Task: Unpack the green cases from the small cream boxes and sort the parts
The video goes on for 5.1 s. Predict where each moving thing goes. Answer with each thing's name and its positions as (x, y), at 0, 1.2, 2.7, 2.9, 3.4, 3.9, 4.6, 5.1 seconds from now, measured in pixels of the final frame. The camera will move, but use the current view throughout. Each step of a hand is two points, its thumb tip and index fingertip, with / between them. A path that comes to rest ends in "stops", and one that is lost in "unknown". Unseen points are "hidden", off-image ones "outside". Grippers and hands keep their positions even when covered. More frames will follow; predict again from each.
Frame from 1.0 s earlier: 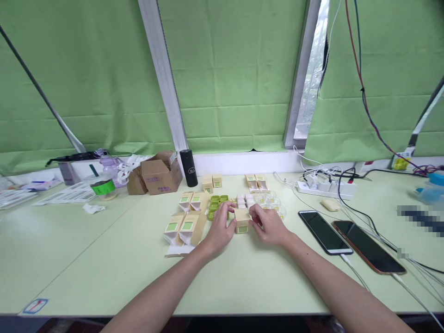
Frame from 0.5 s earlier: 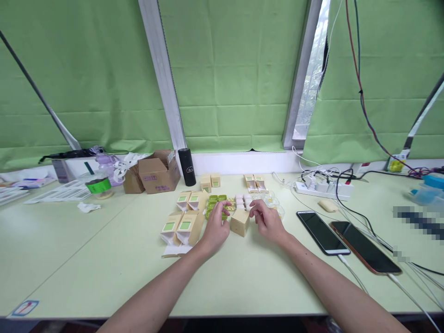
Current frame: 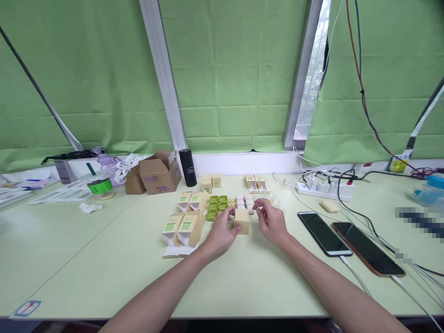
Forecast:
left hand: (239, 228)/(236, 209) (237, 222)/(240, 214) (237, 224)/(241, 217) (239, 225)/(240, 214) (242, 226)/(240, 212) (242, 226)/(242, 208) (240, 228)/(238, 208) (239, 228)/(237, 207)
right hand: (260, 210)/(255, 206) (248, 221)/(247, 208) (247, 221)/(247, 209) (251, 217)/(249, 208) (260, 203)/(261, 199) (263, 210)/(251, 205) (253, 223)/(251, 225) (251, 219)/(246, 214)

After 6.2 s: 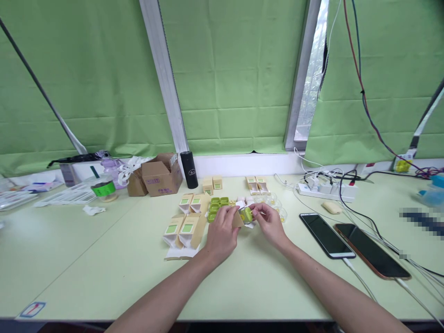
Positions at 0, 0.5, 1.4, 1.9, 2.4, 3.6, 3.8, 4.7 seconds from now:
small cream box with green label: (238, 217) (230, 208) (230, 207) (234, 210) (245, 205) stops
green case with stem: (246, 215) (258, 211) (246, 230) stops
clear plastic cover: hidden (253, 212) (245, 236) stops
left hand: (235, 227)/(239, 207) (230, 216)/(226, 197) (225, 206)/(222, 199) (228, 208)/(232, 201) (232, 211)/(233, 201) (238, 217)/(234, 205) stops
right hand: (252, 210)/(254, 215) (262, 201)/(264, 207) (249, 222)/(248, 227) (245, 216)/(242, 213) (251, 208)/(247, 210) (247, 212)/(246, 208) (246, 213)/(246, 209) (248, 210)/(247, 209)

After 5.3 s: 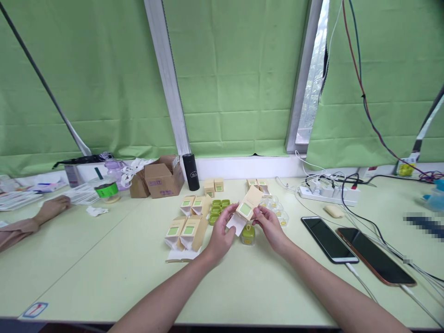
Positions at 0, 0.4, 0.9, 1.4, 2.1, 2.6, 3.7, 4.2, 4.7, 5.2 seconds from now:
small cream box with green label: (247, 206) (245, 208) (245, 209) (244, 211) (244, 215) (246, 212) (248, 213) (233, 183) (239, 181) (242, 186)
left hand: (239, 226)/(238, 206) (241, 220)/(237, 209) (234, 217)/(236, 210) (244, 224)/(239, 212) (238, 218)/(234, 213) (238, 216)/(237, 210) (234, 219)/(242, 216) (233, 188)/(230, 192) (239, 182)/(237, 188) (243, 186)/(238, 186)
right hand: (254, 209)/(250, 212) (253, 210)/(248, 212) (252, 211)/(247, 213) (253, 211)/(248, 211) (250, 215)/(248, 207) (253, 214)/(251, 203) (254, 212)/(256, 206) (250, 216)/(249, 218) stops

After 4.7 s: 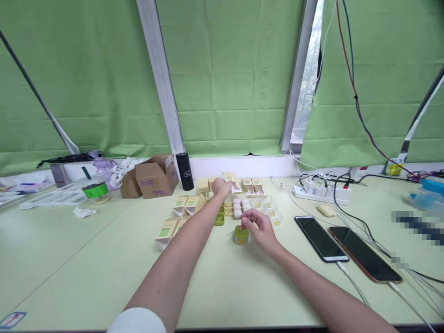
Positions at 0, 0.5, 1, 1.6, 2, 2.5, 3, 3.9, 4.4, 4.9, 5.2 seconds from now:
green case with stem: (241, 234) (241, 234) (241, 234) (241, 234) (241, 234) (242, 231) (235, 216) (238, 215) (238, 213) (235, 217) (234, 218)
clear plastic cover: (241, 240) (241, 240) (241, 240) (241, 240) (241, 240) (242, 239) (237, 222) stops
left hand: (232, 182)/(230, 188) (237, 186)/(232, 186) (236, 189)/(235, 184) (230, 187)/(233, 183) (232, 236)/(243, 220) (238, 240)/(241, 225) (234, 221)/(230, 210) (231, 219)/(232, 210) (229, 215)/(229, 208) (230, 215)/(229, 212) (229, 215)/(228, 214)
right hand: (242, 217)/(241, 221) (243, 215)/(243, 222) (243, 215)/(243, 221) (246, 213)/(245, 219) (253, 207)/(252, 211) (248, 211)/(248, 214) (240, 220)/(241, 211) (245, 216)/(243, 218) (242, 218)/(243, 206) (237, 224)/(242, 206) (237, 227)/(239, 208)

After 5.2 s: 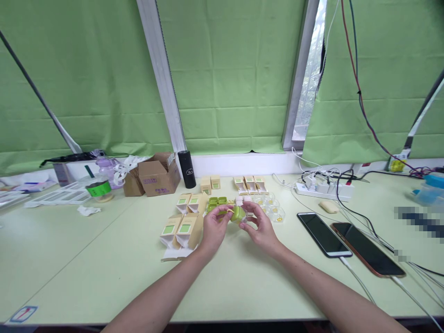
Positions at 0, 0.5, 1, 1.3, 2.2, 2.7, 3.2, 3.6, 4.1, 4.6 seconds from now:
green case with stem: (238, 215) (236, 217) (231, 211) (220, 208) (223, 210) (224, 210) (227, 215) (235, 213) stops
clear plastic cover: (243, 216) (241, 219) (243, 217) (247, 218) (284, 226) stops
white rounded insert: hidden hidden (237, 212) (227, 208) (231, 210) (231, 210) (232, 214) (241, 212) stops
left hand: (233, 211)/(232, 210) (231, 214)/(232, 216) (225, 208)/(224, 210) (217, 202)/(215, 209) (222, 207)/(218, 211) (223, 209)/(220, 212) (225, 209)/(224, 214) (223, 206)/(220, 212) (226, 207)/(223, 210) (233, 212)/(231, 209)
right hand: (241, 223)/(243, 205) (239, 226)/(239, 207) (241, 225)/(241, 206) (246, 220)/(245, 218) (293, 230)/(287, 229) (272, 215)/(264, 205) (239, 218)/(228, 208) (240, 214)/(236, 208) (242, 213)/(243, 211) (237, 218)/(243, 209)

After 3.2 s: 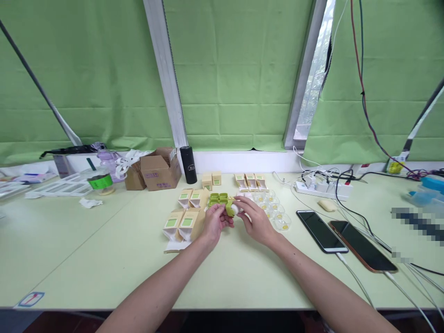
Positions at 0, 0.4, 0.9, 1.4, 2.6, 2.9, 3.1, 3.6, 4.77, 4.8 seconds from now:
green case with stem: (230, 210) (238, 208) (240, 208) (238, 210) (235, 212) (235, 211) (235, 211) (234, 209) (227, 203) (227, 203)
white rounded insert: (234, 209) (244, 207) (246, 208) (243, 209) (240, 212) (239, 212) (240, 211) (241, 210) (252, 199) (252, 199)
left hand: (228, 204)/(227, 209) (226, 201)/(223, 207) (229, 202)/(226, 205) (236, 207)/(234, 204) (235, 212)/(238, 206) (234, 213)/(239, 208) (235, 212)/(240, 207) (240, 213)/(239, 203) (230, 203)/(226, 194) (230, 203)/(226, 194)
right hand: (241, 213)/(231, 203) (243, 209)/(239, 203) (246, 208)/(245, 207) (240, 213)/(246, 204) (242, 215)/(235, 207) (241, 215)/(235, 208) (241, 215)/(236, 208) (240, 214)/(238, 207) (256, 198)/(252, 197) (256, 198)/(253, 196)

